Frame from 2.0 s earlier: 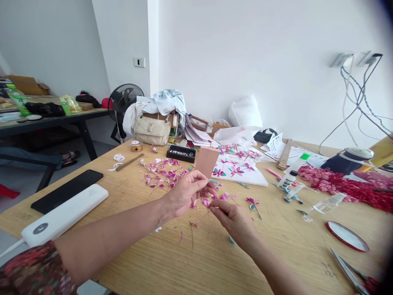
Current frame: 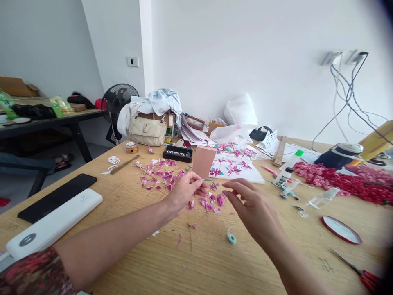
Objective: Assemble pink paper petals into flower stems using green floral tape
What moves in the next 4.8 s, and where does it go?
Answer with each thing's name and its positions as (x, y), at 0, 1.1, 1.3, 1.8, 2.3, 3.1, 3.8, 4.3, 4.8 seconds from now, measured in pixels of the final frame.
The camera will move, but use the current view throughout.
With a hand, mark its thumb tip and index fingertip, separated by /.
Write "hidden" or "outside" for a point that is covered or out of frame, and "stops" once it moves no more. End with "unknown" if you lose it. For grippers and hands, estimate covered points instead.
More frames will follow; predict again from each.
thin wire stem wrapped in teal green: (211, 182) (210, 193) (219, 205) (215, 189) (221, 184) (226, 196) (221, 199) (221, 186) (226, 197)
left hand: (202, 182)/(202, 183) (204, 190)/(205, 195) (213, 199)/(213, 202) (210, 187)/(210, 191) (212, 184)/(209, 187) (220, 196)/(214, 197) (215, 197)/(212, 201) (213, 188)/(211, 192) (218, 196)/(216, 200)
right hand: (223, 190)/(218, 189) (224, 196)/(222, 202) (226, 182)/(225, 188) (231, 204)/(226, 210) (215, 211)/(213, 221) (224, 183)/(223, 189) (235, 190)/(231, 196) (220, 213)/(216, 222) (217, 188)/(215, 192)

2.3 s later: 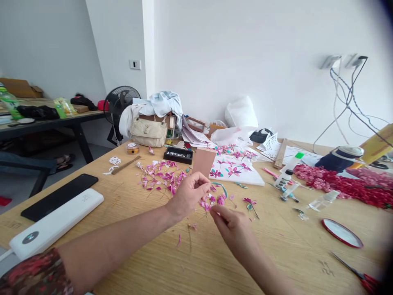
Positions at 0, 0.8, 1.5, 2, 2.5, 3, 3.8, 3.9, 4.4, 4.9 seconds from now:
thin wire stem wrapped in teal green: (220, 186) (226, 198) (221, 201) (220, 188) (226, 199) (222, 185) (206, 167) (207, 169) (208, 177) (222, 191)
left hand: (212, 185)/(209, 188) (219, 197)/(214, 198) (215, 199)/(212, 202) (213, 190)/(211, 194) (218, 198)/(216, 201) (213, 187)/(210, 190) (201, 170)/(200, 173) (201, 171)/(201, 174) (199, 179)/(200, 184) (213, 189)/(211, 192)
right hand: (214, 212)/(213, 222) (224, 185)/(223, 191) (234, 191)/(230, 198) (220, 215)/(215, 223) (217, 189)/(215, 194) (219, 201)/(221, 209) (240, 211)/(232, 208) (218, 208)/(210, 197) (202, 194)/(200, 203) (213, 188)/(213, 197)

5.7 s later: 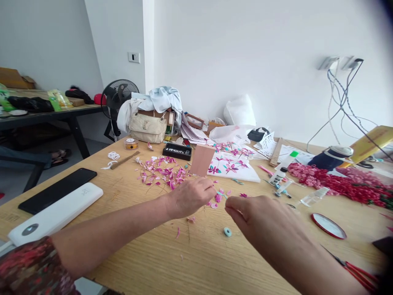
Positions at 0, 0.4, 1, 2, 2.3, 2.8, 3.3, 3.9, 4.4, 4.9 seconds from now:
thin wire stem wrapped in teal green: (222, 195) (220, 201) (220, 197) (222, 207) (215, 203) (210, 204) (213, 187) (217, 184) (213, 187) (212, 189)
left hand: (210, 193)/(210, 196) (213, 198)/(213, 201) (219, 198)/(217, 200) (219, 205)/(217, 208) (210, 198)/(208, 201) (207, 205)/(205, 209) (206, 190)/(206, 193) (214, 189)/(215, 183) (212, 188)/(210, 193) (212, 191)/(210, 196)
right hand: (235, 207)/(241, 222) (227, 206)/(231, 220) (216, 190)/(217, 199) (218, 182)/(218, 191) (233, 192)/(234, 201) (227, 204)/(217, 187) (217, 189)/(220, 195) (221, 186)/(222, 194) (216, 190)/(216, 195) (216, 191)/(217, 197)

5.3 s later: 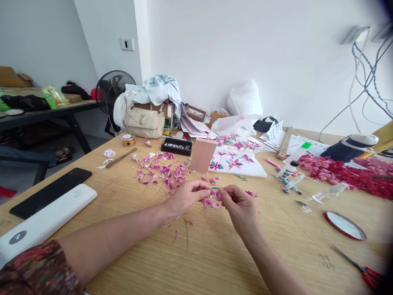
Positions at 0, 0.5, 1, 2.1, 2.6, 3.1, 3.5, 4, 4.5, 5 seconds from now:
thin wire stem wrapped in teal green: (214, 188) (213, 189) (212, 189) (208, 179) (207, 183) (200, 171) (198, 164) (203, 164) (208, 182) (217, 175)
left hand: (213, 191)/(213, 193) (211, 191)/(211, 192) (211, 190)/(211, 192) (200, 180)/(198, 183) (201, 182)/(199, 184) (194, 174)/(193, 176) (193, 167)/(192, 169) (197, 166)/(198, 168) (204, 181)/(206, 188) (209, 176)/(209, 181)
right hand: (220, 190)/(220, 198) (218, 190)/(219, 199) (217, 191)/(219, 199) (221, 187)/(222, 196) (227, 188)/(229, 195) (208, 212)/(209, 223) (227, 227)/(219, 211) (197, 181)/(197, 170) (213, 193)/(213, 202) (206, 197)/(204, 206)

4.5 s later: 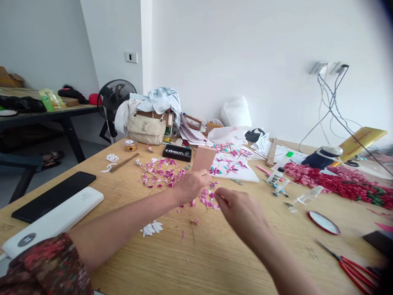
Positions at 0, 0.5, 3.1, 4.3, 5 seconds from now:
thin wire stem wrapped in teal green: (212, 184) (221, 177) (237, 204) (235, 185) (228, 176)
left hand: (209, 183)/(210, 189) (214, 178)/(214, 182) (227, 198)/(227, 203) (227, 183)/(225, 187) (220, 174)/(221, 178)
right hand: (218, 193)/(218, 201) (211, 197)/(209, 206) (242, 186)/(236, 189) (215, 199)/(213, 208) (232, 180)/(232, 182)

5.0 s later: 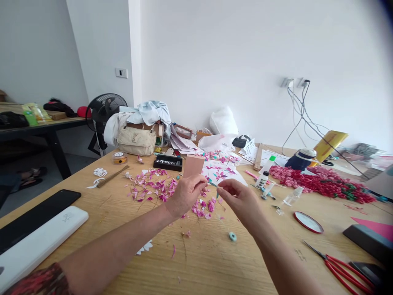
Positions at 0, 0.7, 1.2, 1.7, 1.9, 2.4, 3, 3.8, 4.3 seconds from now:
thin wire stem wrapped in teal green: (214, 184) (210, 189) (211, 192) (209, 194) (208, 195) stops
left hand: (206, 183)/(208, 187) (208, 191)/(207, 194) (210, 195)/(210, 199) (208, 200)/(210, 204) (207, 202)/(209, 205) (209, 204)/(211, 207) (212, 198)/(208, 207) (210, 202)/(204, 208) (209, 200)/(205, 206)
right hand: (217, 188)/(218, 190) (211, 190)/(213, 193) (212, 191)/(213, 195) (210, 192)/(212, 195) (210, 192)/(210, 195) (212, 192)/(214, 198) (210, 192)/(210, 199) stops

